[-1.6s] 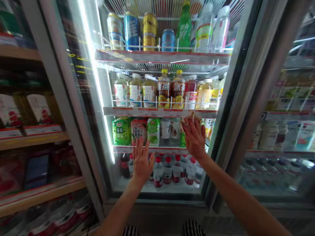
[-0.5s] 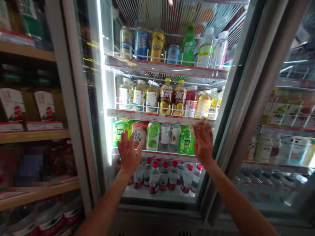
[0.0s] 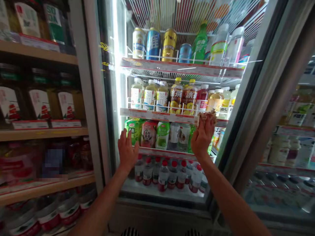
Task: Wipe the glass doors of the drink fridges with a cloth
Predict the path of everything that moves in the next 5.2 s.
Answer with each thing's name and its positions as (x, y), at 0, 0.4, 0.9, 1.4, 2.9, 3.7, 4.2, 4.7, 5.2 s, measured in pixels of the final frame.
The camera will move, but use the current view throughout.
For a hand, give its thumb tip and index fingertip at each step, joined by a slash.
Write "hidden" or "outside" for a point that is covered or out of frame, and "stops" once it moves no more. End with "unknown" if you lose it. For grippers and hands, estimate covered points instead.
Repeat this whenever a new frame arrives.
patterned beige cloth: (206, 121) (208, 121) (219, 122) (215, 124) (175, 116) (141, 114) (123, 115) (117, 106) (129, 94)
left hand: (139, 142)/(132, 130) (137, 143)/(133, 131) (139, 142)/(133, 131) (141, 142)/(132, 131) (187, 128)/(186, 117) (151, 124)/(151, 114) (137, 123)/(135, 113) (130, 116)/(127, 106) (143, 106)/(140, 93)
right hand: (193, 133)/(197, 121) (195, 131)/(199, 119) (205, 130)/(213, 119) (203, 132)/(210, 121) (196, 128)/(209, 114) (207, 123)/(215, 110) stops

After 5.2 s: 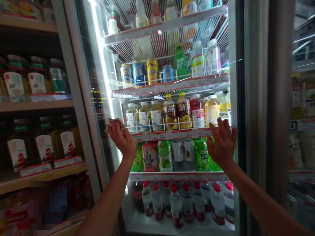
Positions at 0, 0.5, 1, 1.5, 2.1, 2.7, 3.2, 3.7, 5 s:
patterned beige cloth: (115, 125) (134, 118) (144, 114) (137, 114) (170, 122) (162, 102) (187, 80) (219, 74) (124, 80)
left hand: (132, 132)/(126, 122) (146, 128)/(145, 117) (151, 126)/(154, 115) (144, 124)/(146, 114) (166, 135)/(175, 130) (164, 112)/(170, 104) (195, 95)/(201, 83) (221, 90)/(234, 79) (134, 89)/(133, 78)
right hand: (207, 137)/(210, 123) (205, 123)/(208, 107) (203, 124)/(205, 109) (204, 125)/(206, 109) (204, 126)/(206, 110) (216, 107)/(220, 90) (248, 99)/(259, 72) (269, 95)/(285, 66) (197, 85)/(198, 67)

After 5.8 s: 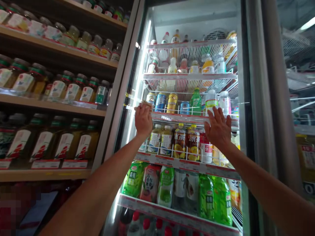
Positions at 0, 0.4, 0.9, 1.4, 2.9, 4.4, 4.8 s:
patterned beige cloth: (144, 108) (167, 119) (162, 123) (155, 124) (139, 139) (164, 179) (134, 182)
left hand: (150, 114)/(152, 107) (167, 126)/(172, 119) (164, 131)/(169, 123) (161, 135)/(165, 125) (149, 148)/(151, 138) (163, 192)/(172, 185) (141, 193)/(144, 181)
right hand: (205, 122)/(208, 110) (207, 124)/(208, 111) (207, 129)/(210, 116) (205, 140)/(205, 127) (199, 154)/(198, 140) (194, 178)/(192, 163) (193, 178)/(192, 164)

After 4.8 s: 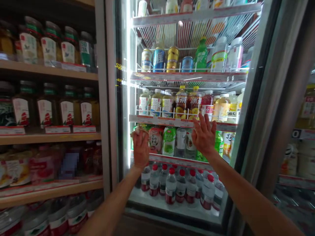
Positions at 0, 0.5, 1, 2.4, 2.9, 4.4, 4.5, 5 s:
patterned beige cloth: (140, 136) (165, 150) (162, 152) (154, 147) (166, 145) (221, 147) (211, 144) (224, 149)
left hand: (148, 144)/(149, 135) (163, 160)/(171, 155) (162, 162)/(169, 156) (156, 157)/(161, 148) (164, 154)/(172, 148) (157, 153)/(155, 142) stops
right hand: (193, 130)/(192, 118) (181, 146)/(178, 134) (175, 161)/(171, 149) (188, 156)/(189, 143) (188, 156)/(188, 143) (205, 153)/(208, 144) (200, 153)/(203, 143) (212, 157)/(218, 147)

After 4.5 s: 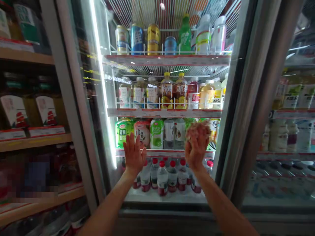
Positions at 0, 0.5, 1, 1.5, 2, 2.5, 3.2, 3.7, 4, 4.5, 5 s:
patterned beige cloth: (199, 132) (212, 136) (204, 132) (197, 132) (201, 125) (214, 123) (199, 119) (209, 110) (210, 111) (215, 107) (202, 111)
left hand: (145, 148)/(139, 136) (147, 148)/(140, 136) (146, 149)/(140, 137) (153, 140)/(148, 126) (151, 130)/(148, 131) (156, 134)/(147, 135) (154, 143)/(155, 140) (158, 131)/(148, 116) (162, 135)/(161, 131) (169, 134)/(161, 113) (163, 127)/(161, 110)
right hand: (188, 143)/(191, 132) (200, 145)/(206, 134) (195, 144)/(200, 133) (191, 142)/(195, 130) (194, 137)/(196, 125) (201, 133)/(206, 120) (193, 132)/(193, 119) (199, 125)/(203, 111) (202, 124)/(205, 111) (201, 122)/(206, 108) (196, 124)/(197, 110)

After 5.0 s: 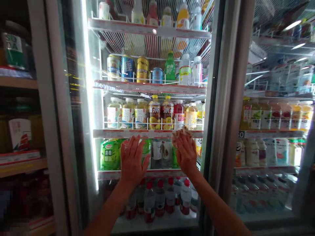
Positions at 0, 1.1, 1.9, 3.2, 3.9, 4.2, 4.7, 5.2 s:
patterned beige cloth: (183, 137) (193, 124) (184, 126) (204, 114) (185, 111) (182, 106) (177, 97) (169, 91)
left hand: (148, 154)/(145, 139) (145, 141)/(148, 137) (152, 142)/(152, 132) (160, 135)/(161, 122) (155, 127)/(155, 115) (151, 123)/(150, 112) (146, 116)/(145, 105) (144, 114)/(142, 102)
right hand: (179, 148)/(179, 137) (184, 136)/(187, 125) (180, 137)/(180, 126) (193, 126)/(197, 113) (184, 123)/(183, 111) (180, 117)/(180, 102) (176, 109)/(172, 95) (170, 102)/(165, 89)

